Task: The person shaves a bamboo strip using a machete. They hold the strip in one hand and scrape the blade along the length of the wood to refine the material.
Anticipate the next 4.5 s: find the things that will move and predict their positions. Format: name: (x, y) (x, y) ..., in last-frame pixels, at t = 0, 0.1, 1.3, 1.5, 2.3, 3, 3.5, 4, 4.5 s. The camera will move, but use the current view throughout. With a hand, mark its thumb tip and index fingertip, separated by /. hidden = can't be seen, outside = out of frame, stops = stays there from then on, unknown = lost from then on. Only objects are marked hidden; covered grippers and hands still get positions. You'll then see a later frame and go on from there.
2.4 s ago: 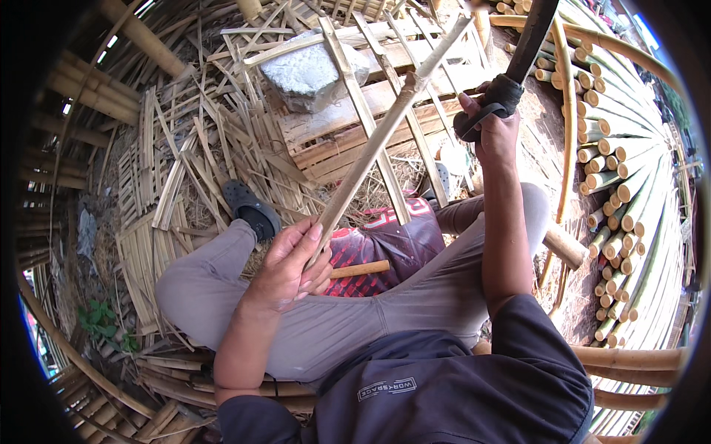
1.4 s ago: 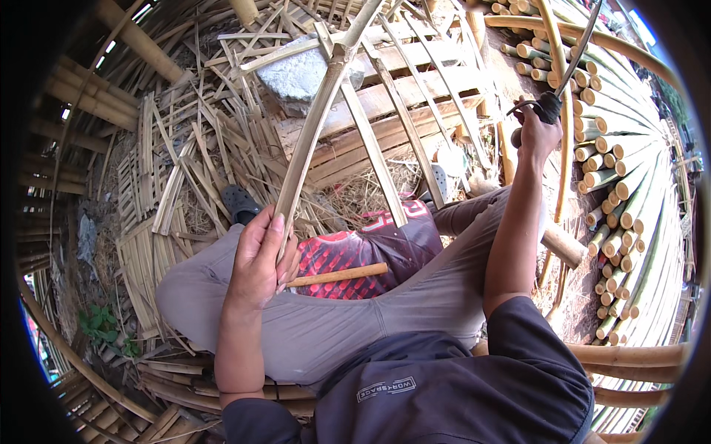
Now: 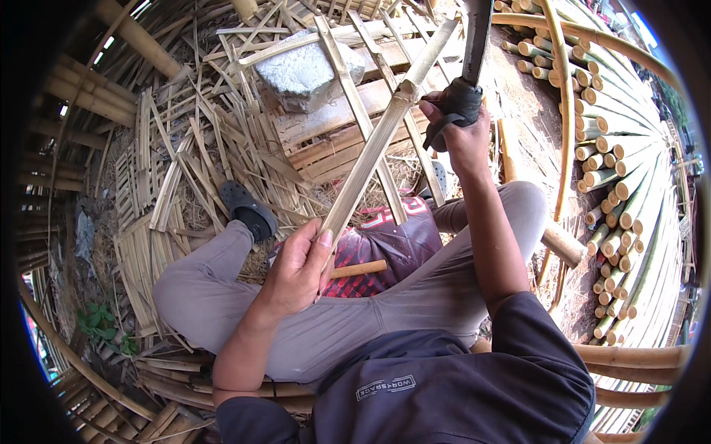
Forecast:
bamboo strip with a node: (378, 142) (378, 142) (389, 150) (384, 149) (307, 122) (321, 123) (344, 125) stops
machete with black wrapped handle: (477, 39) (477, 38) (499, 39) (505, 38) (526, 36) (505, 32) (452, 41) (258, 135) (283, 116)
left hand: (328, 232)/(334, 250) (328, 232)/(334, 251) (335, 233)/(342, 250) (331, 230)/(338, 250) (281, 210)/(297, 225) (295, 214)/(304, 235) (306, 218)/(323, 237) (298, 220)/(313, 243) (299, 219)/(313, 243)
right hand: (422, 106)/(430, 100) (422, 105)/(430, 102) (434, 103)/(451, 99) (439, 99)/(457, 98) (480, 92)/(491, 90) (462, 91)/(470, 90) (408, 112)/(419, 115) (384, 184)/(376, 150) (388, 175)/(384, 139)

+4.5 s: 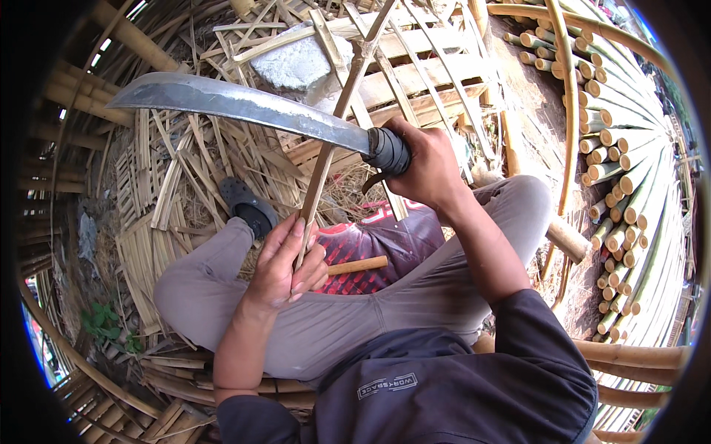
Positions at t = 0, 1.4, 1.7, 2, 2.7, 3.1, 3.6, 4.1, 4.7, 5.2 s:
bamboo strip with a node: (337, 122) (335, 114) (322, 119) (342, 117) (362, 122) (366, 125) (369, 129) (377, 125) (399, 135) (347, 114)
machete with black wrapped handle: (278, 112) (277, 91) (277, 83) (258, 111) (259, 112) (263, 112) (283, 95) (490, 33) (510, 39) (523, 35)
left hand: (295, 218)/(310, 242) (288, 218)/(299, 242) (273, 225)/(292, 251) (293, 236)/(320, 241) (303, 241)/(328, 251) (300, 243)/(318, 266) (305, 235)/(317, 261) (309, 231)/(316, 258) (319, 242)/(330, 269) (284, 225)/(299, 250)
right hand: (387, 170)/(382, 133) (402, 162)/(399, 129) (416, 155)/(417, 127) (402, 170)/(403, 135) (404, 160)/(409, 129) (410, 156)/(414, 123) (415, 147)/(419, 117) (444, 98)/(458, 94) (436, 96)/(447, 91) (454, 91)/(466, 94)

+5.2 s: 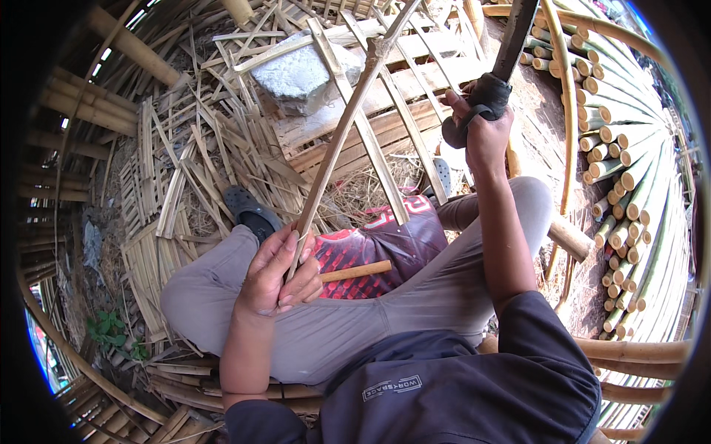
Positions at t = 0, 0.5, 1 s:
bamboo strip with a node: (345, 122) (286, 124) (300, 128)
machete with black wrapped handle: (515, 36) (403, 47) (466, 34)
left hand: (288, 231)/(302, 255) (256, 220)/(270, 239) (277, 219)/(296, 238)
right hand: (451, 95)/(462, 97) (414, 120)/(431, 104) (418, 116)/(424, 87)

